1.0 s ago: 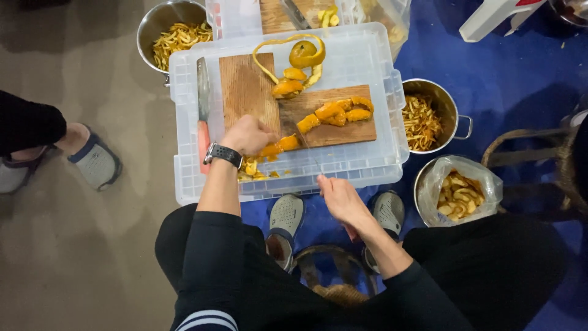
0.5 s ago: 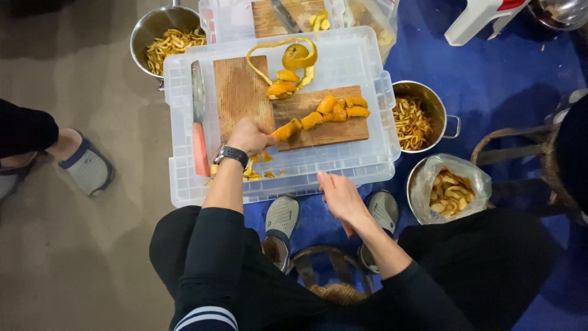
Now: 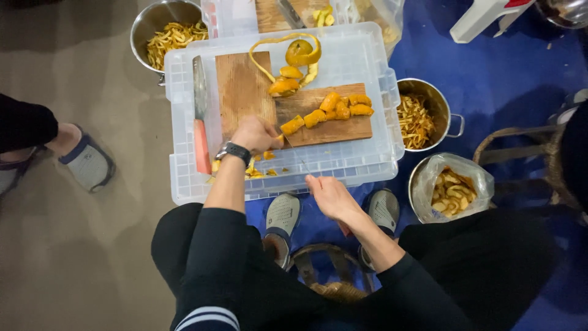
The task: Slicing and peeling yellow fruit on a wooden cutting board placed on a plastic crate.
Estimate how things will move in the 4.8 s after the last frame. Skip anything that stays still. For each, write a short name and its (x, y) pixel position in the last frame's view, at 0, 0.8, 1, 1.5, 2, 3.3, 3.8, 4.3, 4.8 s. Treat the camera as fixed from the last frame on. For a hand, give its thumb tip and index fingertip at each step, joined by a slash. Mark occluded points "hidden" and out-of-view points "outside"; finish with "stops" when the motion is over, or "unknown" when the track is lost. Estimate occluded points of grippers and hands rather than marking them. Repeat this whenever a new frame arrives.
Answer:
long knife with pink handle: (311, 179) (418, 147) (418, 146) (423, 148) (387, 170) (374, 173) (375, 167) (374, 166) (372, 160)
orange peel piece: (278, 140) (287, 117) stops
stack of orange peel: (360, 108) (360, 108) (360, 108) (360, 112) (346, 112) (344, 113) stops
left hand: (280, 146)/(277, 139) (343, 128)/(346, 93) (336, 121)/(340, 104) (350, 124)/(360, 100) (343, 116)/(347, 118) (345, 126)/(344, 125) (344, 124)/(345, 120) (344, 125)/(340, 125) (344, 125)/(340, 126)
right hand: (310, 177)/(312, 201) (417, 139)/(415, 161) (414, 147)/(414, 168) (415, 151)/(416, 171) (385, 170)/(381, 188) (377, 172)/(370, 192) (379, 166)/(367, 184) (376, 161)/(373, 189) (375, 156)/(374, 184)

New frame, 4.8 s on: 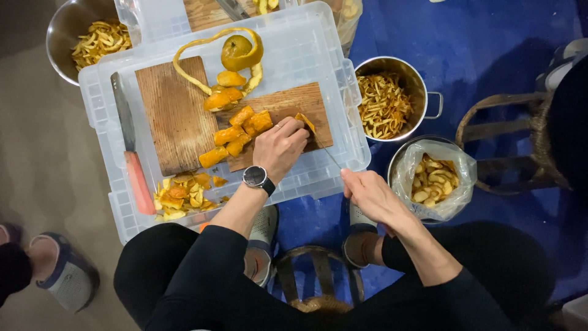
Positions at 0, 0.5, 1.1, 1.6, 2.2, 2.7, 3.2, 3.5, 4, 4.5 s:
long knife with pink handle: (345, 174) (347, 176) (338, 171) (330, 164) (329, 153) (365, 147) (396, 140) (396, 133) (372, 153) (354, 162)
stack of orange peel: (302, 125) (302, 126) (304, 130) (303, 128) (302, 121) (307, 114) (309, 119) (311, 122) (313, 126) (308, 120)
left hand: (309, 136)/(305, 137) (309, 137)/(306, 135) (304, 134)/(302, 136) (305, 135)/(303, 135) (303, 134)/(303, 131) (309, 125)/(310, 106) (348, 91)/(349, 98) (350, 92)/(346, 94) (308, 107)/(304, 108) (311, 122)/(297, 118)
right hand: (347, 170)/(350, 200) (347, 177)/(349, 206) (339, 170)/(340, 197) (331, 161)/(333, 189) (334, 152)/(339, 184) (360, 152)/(362, 174) (379, 140)/(399, 167) (378, 141)/(398, 165) (365, 156)/(365, 169) (353, 166)/(351, 181)

